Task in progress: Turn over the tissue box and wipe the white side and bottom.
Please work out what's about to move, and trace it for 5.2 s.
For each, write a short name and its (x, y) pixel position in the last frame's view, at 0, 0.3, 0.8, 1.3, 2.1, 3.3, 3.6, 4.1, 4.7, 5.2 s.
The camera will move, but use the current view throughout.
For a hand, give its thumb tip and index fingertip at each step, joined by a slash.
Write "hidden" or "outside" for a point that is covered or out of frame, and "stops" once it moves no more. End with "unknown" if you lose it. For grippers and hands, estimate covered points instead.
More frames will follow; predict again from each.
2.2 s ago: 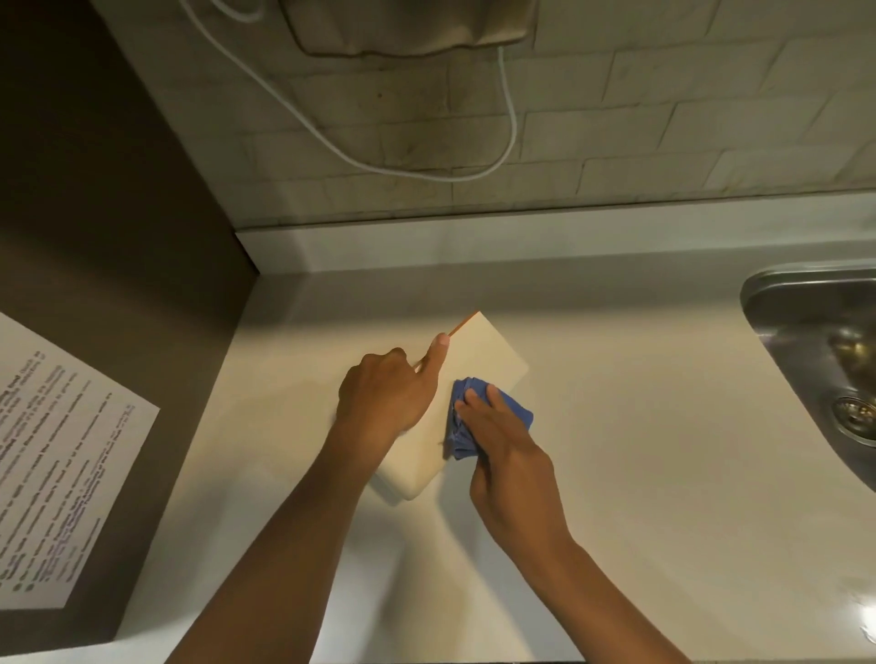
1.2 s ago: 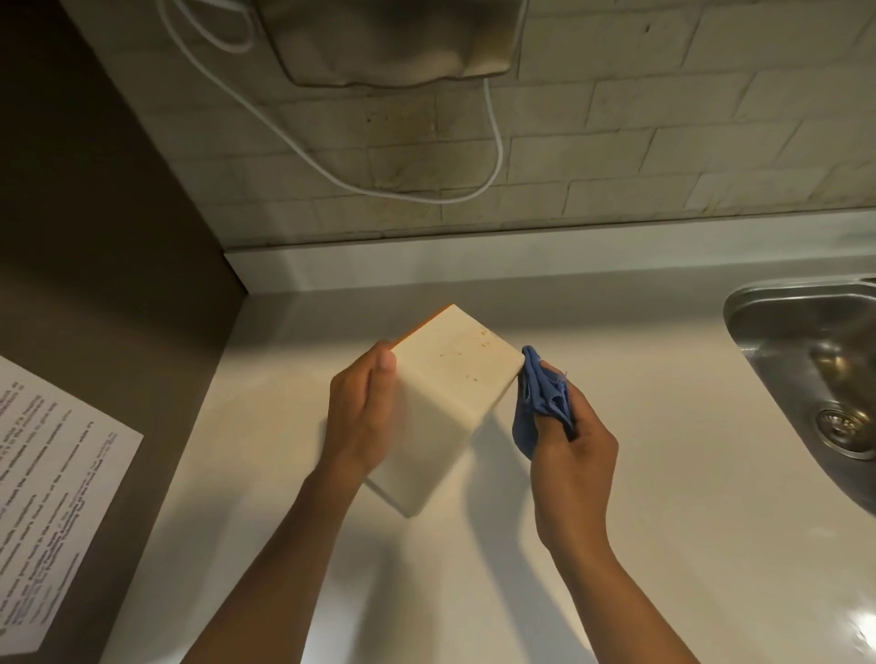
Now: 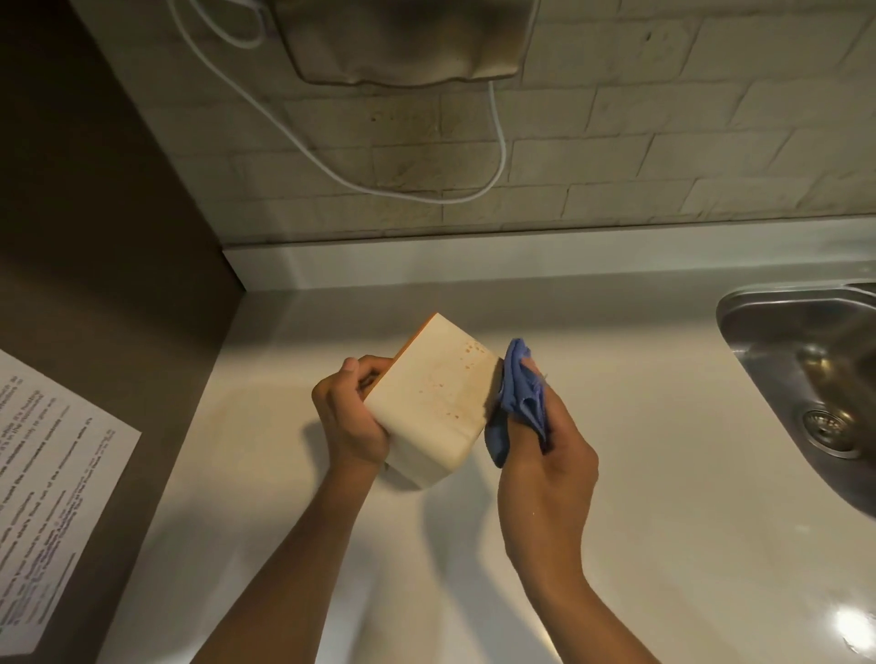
white tissue box with wooden lid: (434, 398) (438, 397) (444, 403) (444, 398) (443, 404) (454, 408) (442, 415) (431, 431) (415, 409) (404, 407)
blue cloth: (517, 401) (513, 461) (498, 440) (507, 403) (503, 409) (514, 477) (494, 429) (529, 455) (467, 424) (454, 408)
left hand: (349, 357)/(403, 370) (350, 353)/(406, 361) (358, 352)/(415, 368) (361, 346)/(417, 371) (361, 351)/(417, 376) (372, 358)/(424, 383) (386, 345)/(425, 389) (439, 359)/(396, 393) (377, 363)/(369, 380) (322, 352)/(344, 373)
right hand: (519, 413)/(526, 360) (514, 466)/(515, 414) (514, 473)/(493, 423) (526, 447)/(507, 391) (512, 442)/(488, 391) (523, 499)/(493, 452) (524, 472)/(485, 410) (555, 475)/(524, 423) (493, 470)/(454, 400) (490, 451)/(443, 385)

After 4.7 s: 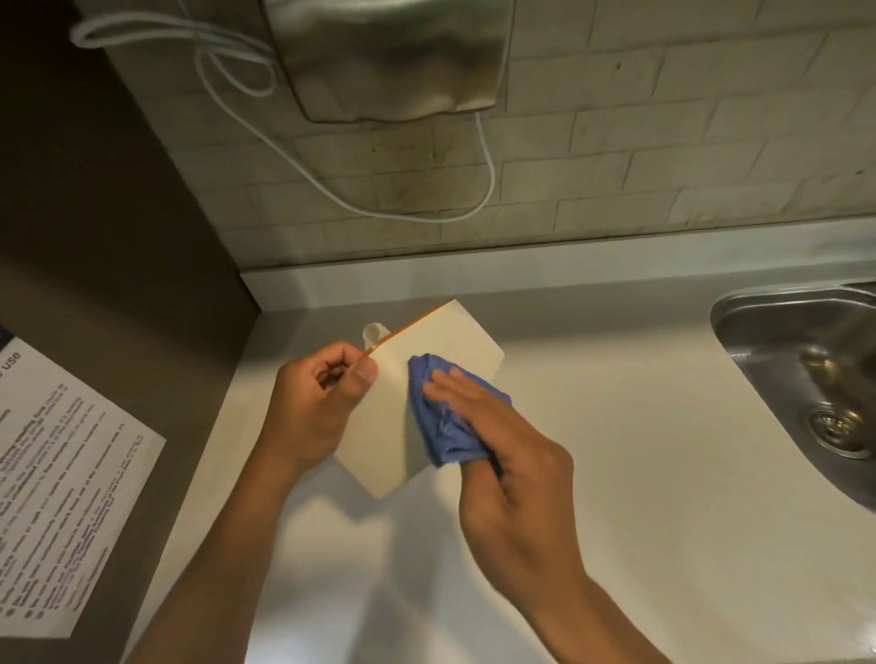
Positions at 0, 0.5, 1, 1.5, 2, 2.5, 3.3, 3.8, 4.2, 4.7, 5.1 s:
white tissue box with wooden lid: (408, 400) (399, 398) (397, 397) (403, 416) (410, 383) (408, 371) (398, 338) (414, 362) (414, 374) (457, 458) (471, 470)
blue cloth: (452, 408) (440, 394) (503, 328) (473, 367) (445, 408) (506, 338) (462, 485) (470, 413) (530, 449) (565, 419) (543, 441)
left hand: (373, 356)/(368, 377) (325, 348)/(346, 370) (309, 363)/(338, 377) (349, 376)/(367, 386) (347, 349)/(361, 380) (333, 315)/(369, 329) (289, 309)/(339, 313) (318, 324)/(353, 328) (330, 371)/(362, 377) (413, 454)/(416, 449) (452, 488)/(442, 464)
right hand: (476, 449)/(439, 386) (473, 432)/(429, 373) (520, 349)/(495, 303) (502, 389)/(466, 345) (471, 427)/(424, 386) (512, 358)/(500, 302) (494, 489)/(464, 453) (476, 432)/(472, 374) (538, 460)/(542, 411) (583, 423)/(580, 389) (562, 445)/(549, 413)

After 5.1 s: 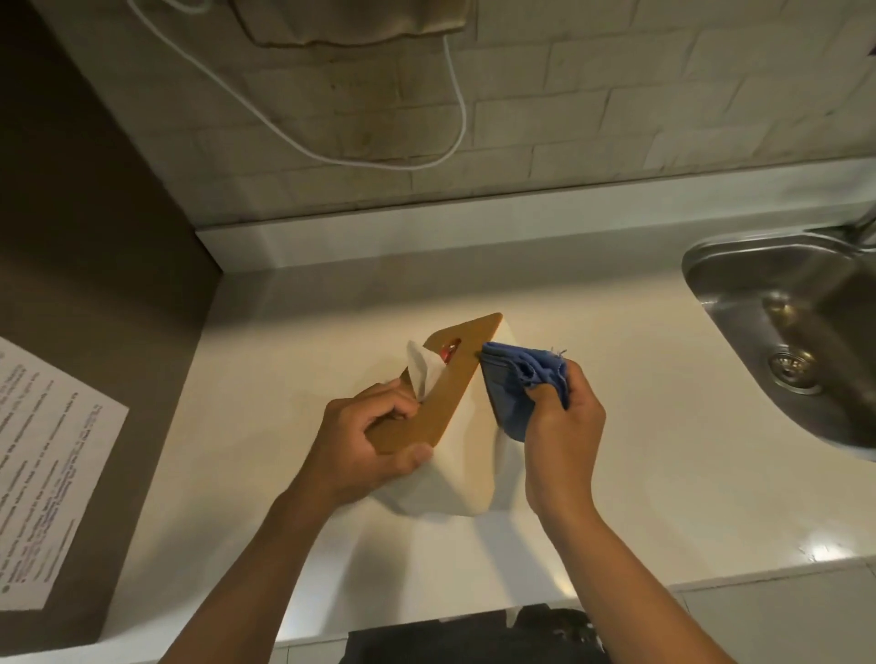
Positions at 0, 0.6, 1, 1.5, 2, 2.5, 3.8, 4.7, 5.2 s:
white tissue box with wooden lid: (449, 418) (454, 430) (450, 431) (443, 428) (433, 423) (415, 428) (421, 420) (429, 425) (433, 424)
blue cloth: (520, 386) (522, 395) (534, 399) (448, 443) (446, 423) (456, 426) (454, 422) (478, 408) (497, 383)
left hand: (431, 435)/(420, 414) (422, 470)/(418, 441) (406, 429)/(401, 436) (385, 427)/(386, 430) (372, 419)/(375, 425) (376, 413)/(366, 433) (375, 398)/(366, 425) (383, 400)/(377, 426) (382, 394)/(374, 424)
right hand: (539, 389)/(526, 358) (541, 396)/(527, 365) (549, 396)/(564, 368) (442, 476)/(434, 429) (453, 442)/(439, 410) (473, 418)/(453, 394) (470, 480)/(470, 398) (482, 440)/(470, 401) (492, 424)/(487, 376)

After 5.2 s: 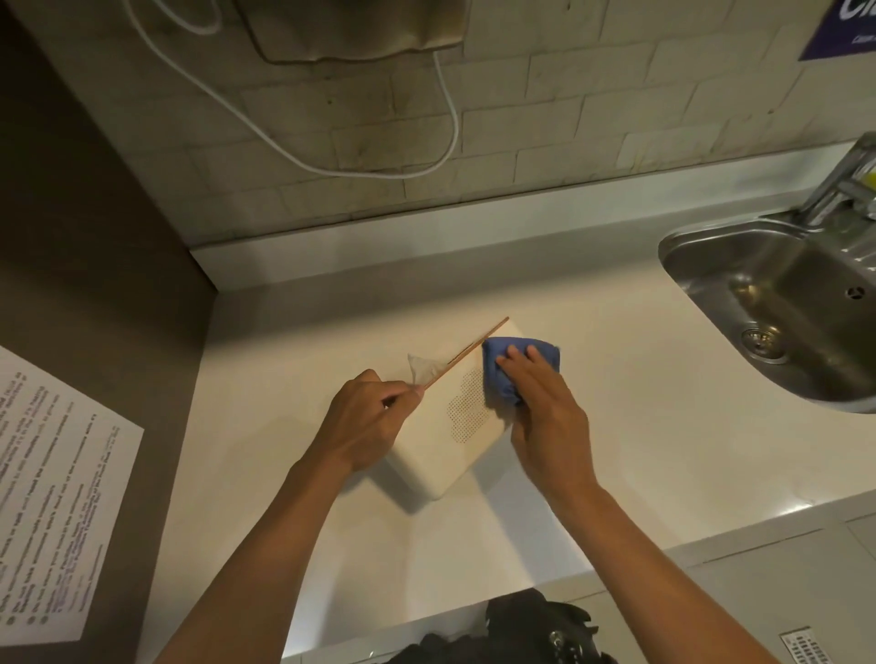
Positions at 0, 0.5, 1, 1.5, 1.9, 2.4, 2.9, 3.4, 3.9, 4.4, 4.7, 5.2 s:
white tissue box with wooden lid: (461, 411) (462, 419) (457, 418) (468, 398) (474, 390) (473, 388) (472, 397) (467, 387) (451, 412) (442, 406) (434, 404) (430, 401)
blue cloth: (517, 367) (520, 352) (520, 343) (429, 473) (427, 468) (424, 464) (412, 489) (608, 351) (525, 362) (496, 383) (470, 356) (466, 368)
left hand: (412, 386)/(402, 419) (418, 386)/(385, 422) (413, 385)/(384, 423) (421, 383)/(399, 420) (450, 383)/(411, 366) (478, 361)/(448, 362) (482, 363)/(458, 360) (447, 356)/(453, 337) (440, 349)/(430, 380) (417, 344)/(414, 386) (415, 343)/(425, 385) (406, 341)/(405, 385)
right hand: (515, 406)/(508, 361) (515, 386)/(512, 349) (510, 368)/(506, 334) (433, 514)/(409, 479) (426, 507)/(407, 472) (421, 500)/(403, 467) (407, 520)/(390, 500) (612, 364)/(621, 325) (541, 382)/(530, 338) (497, 425)/(483, 374) (479, 408)/(455, 361) (474, 422)/(449, 376)

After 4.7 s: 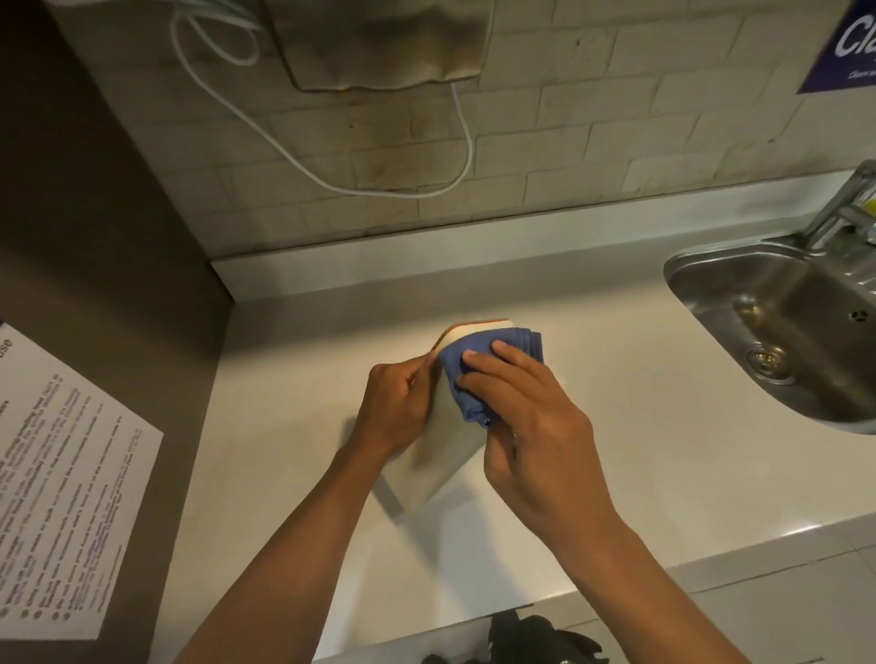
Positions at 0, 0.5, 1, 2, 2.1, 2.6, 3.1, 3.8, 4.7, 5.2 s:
white tissue box with wooden lid: (449, 413) (445, 411) (450, 417) (443, 417) (446, 409) (421, 367) (447, 416) (480, 426) (416, 395) (434, 394)
blue cloth: (486, 367) (483, 378) (472, 397) (529, 372) (527, 368) (415, 400) (528, 353) (563, 375) (463, 408) (436, 378)
left hand: (432, 354)/(440, 396) (422, 352)/(421, 395) (415, 367)/(417, 396) (385, 371)/(394, 416) (389, 361)/(390, 409) (360, 341)/(376, 347) (369, 381)/(406, 398) (473, 379)/(479, 362) (380, 328)/(400, 337) (344, 334)/(381, 337)
right hand: (494, 418)/(472, 371) (489, 431)/(467, 386) (486, 446)/(456, 398) (542, 405)/(532, 346) (539, 404)/(534, 342) (449, 442)/(422, 385) (546, 377)/(523, 344) (579, 392)/(564, 360) (497, 439)/(470, 394) (483, 418)/(438, 369)

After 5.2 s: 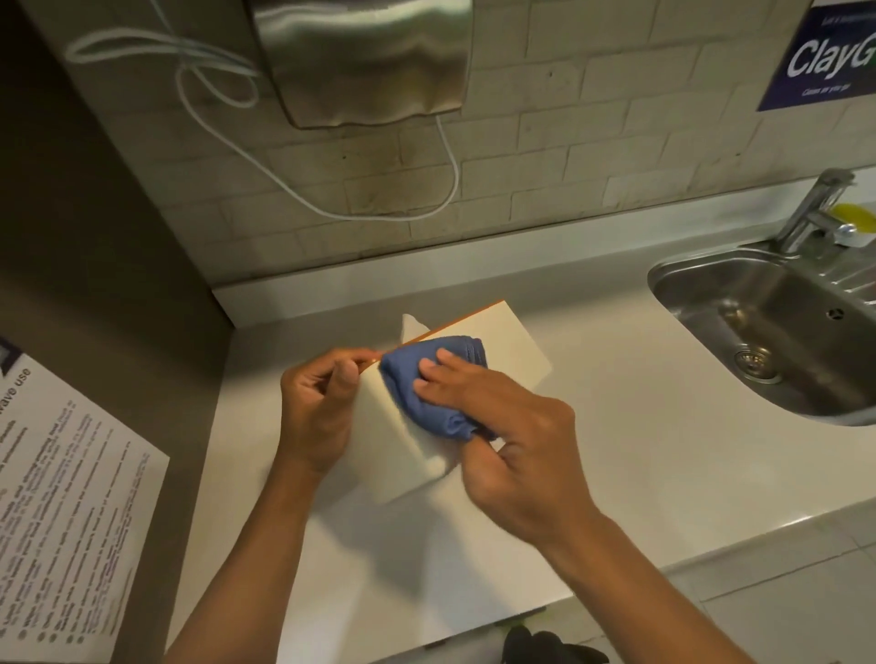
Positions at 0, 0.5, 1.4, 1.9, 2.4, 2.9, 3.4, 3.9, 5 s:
white tissue box with wooden lid: (431, 400) (436, 418) (466, 418) (470, 390) (432, 392) (427, 405) (427, 429) (420, 453) (417, 431)
blue cloth: (433, 385) (485, 398) (522, 396) (538, 395) (507, 358) (477, 342) (485, 371) (443, 456) (460, 398)
left hand: (346, 347)/(380, 350) (371, 378)/(391, 370) (387, 404)/(413, 398) (436, 377)/(435, 368) (410, 412)/(426, 412) (394, 416)/(422, 411) (388, 446)/(418, 424) (388, 463)/(404, 441) (430, 501)/(376, 417)
right hand: (478, 420)/(433, 377) (505, 429)/(489, 384) (484, 429)/(516, 418) (504, 398)/(510, 389) (522, 390)/(511, 343) (484, 371)/(465, 344) (495, 409)/(471, 367) (453, 490)/(430, 455) (466, 431)/(452, 395)

